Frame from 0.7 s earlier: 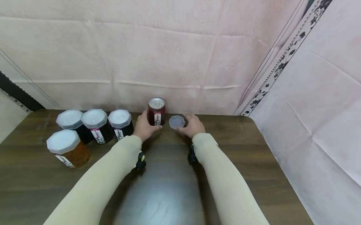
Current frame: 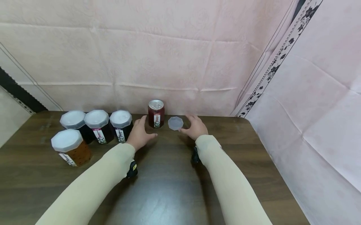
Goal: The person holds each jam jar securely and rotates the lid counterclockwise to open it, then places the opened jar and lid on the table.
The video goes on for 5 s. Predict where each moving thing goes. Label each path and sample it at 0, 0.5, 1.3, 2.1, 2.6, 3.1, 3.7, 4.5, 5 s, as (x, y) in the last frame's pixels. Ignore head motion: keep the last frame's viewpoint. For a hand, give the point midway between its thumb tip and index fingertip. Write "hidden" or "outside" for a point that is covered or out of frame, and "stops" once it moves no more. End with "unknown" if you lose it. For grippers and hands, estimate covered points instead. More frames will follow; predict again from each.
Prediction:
left hand: (150, 125) (148, 130) (138, 134) (127, 138) (113, 139) (97, 138) (79, 140) (60, 145) (54, 149)
right hand: (181, 122) (180, 123) (182, 126) (179, 130) (176, 132) (171, 134) (166, 136) (155, 138) (150, 138)

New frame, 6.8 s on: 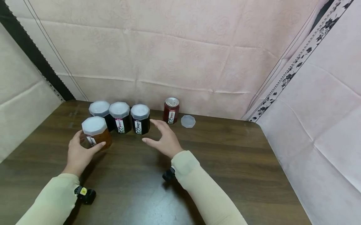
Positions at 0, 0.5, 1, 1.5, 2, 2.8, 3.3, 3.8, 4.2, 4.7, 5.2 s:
amber jam jar: (99, 138) (99, 138) (99, 138) (99, 138) (97, 136) (99, 136) (99, 137) (106, 140) (114, 143) (122, 146) (132, 148)
translucent octagonal lid of the amber jar: (94, 126) (94, 126) (94, 126) (94, 126) (94, 125) (96, 124) (96, 125) (105, 128) (116, 130) (126, 134) (137, 139)
right hand: (145, 129) (141, 130) (139, 131) (135, 131) (133, 131) (134, 132) (134, 132) (135, 133) (138, 134) (144, 138) (150, 138)

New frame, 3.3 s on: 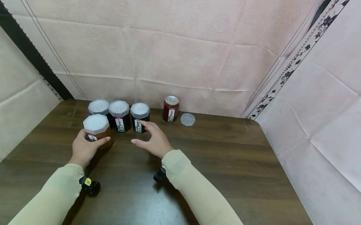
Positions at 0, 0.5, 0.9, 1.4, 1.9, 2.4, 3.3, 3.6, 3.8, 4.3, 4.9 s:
amber jam jar: (100, 136) (107, 138) (116, 141) (123, 143) (133, 145) (141, 146) (151, 144) stops
translucent octagonal lid of the amber jar: (96, 124) (105, 126) (116, 129) (126, 132) (138, 137) (147, 138) (159, 138) (161, 138) stops
left hand: (99, 132) (105, 135) (114, 137) (123, 139) (133, 144) (141, 144) (151, 144) (153, 144) (154, 145) stops
right hand: (134, 130) (135, 131) (138, 133) (145, 136) (151, 137) (155, 133) (155, 132) (155, 133) (155, 132) (155, 136) (156, 136)

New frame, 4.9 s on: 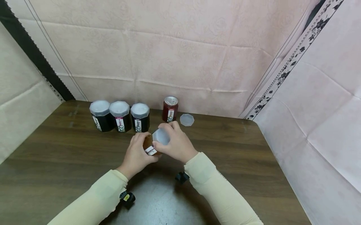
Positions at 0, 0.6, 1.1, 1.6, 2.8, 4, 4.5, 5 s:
amber jam jar: (152, 144) (152, 145) (153, 146) (152, 150) (152, 152) (152, 154) (154, 150) (154, 146)
translucent octagonal lid of the amber jar: (162, 137) (162, 138) (164, 139) (163, 143) (165, 147) (168, 149) (178, 143) (181, 142)
left hand: (155, 145) (156, 146) (156, 146) (156, 149) (156, 152) (155, 155) (153, 151) (152, 147)
right hand: (155, 135) (154, 137) (156, 138) (155, 143) (157, 147) (160, 149) (170, 143) (174, 142)

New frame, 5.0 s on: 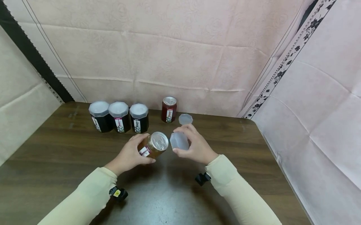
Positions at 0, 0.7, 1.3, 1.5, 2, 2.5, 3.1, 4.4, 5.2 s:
amber jam jar: (153, 146) (152, 142) (152, 140) (152, 139) (152, 138) (154, 136) (155, 133) (158, 130) (159, 127)
translucent octagonal lid of the amber jar: (179, 141) (183, 141) (184, 141) (185, 140) (185, 139) (186, 139) (187, 136) (188, 134) (190, 132)
left hand: (151, 147) (152, 144) (152, 141) (152, 141) (152, 139) (154, 136) (154, 133) (157, 129) (160, 126)
right hand: (172, 141) (178, 141) (180, 141) (181, 140) (182, 138) (183, 138) (185, 136) (185, 132) (187, 131)

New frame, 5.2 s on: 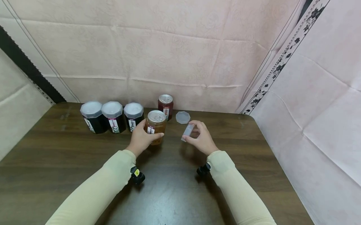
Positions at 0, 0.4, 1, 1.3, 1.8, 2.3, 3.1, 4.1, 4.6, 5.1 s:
amber jam jar: (156, 127) (157, 126) (157, 124) (157, 124) (159, 124) (160, 122) (161, 120) (163, 118) stops
left hand: (156, 126) (157, 125) (158, 124) (157, 123) (159, 122) (160, 120) (161, 119) stops

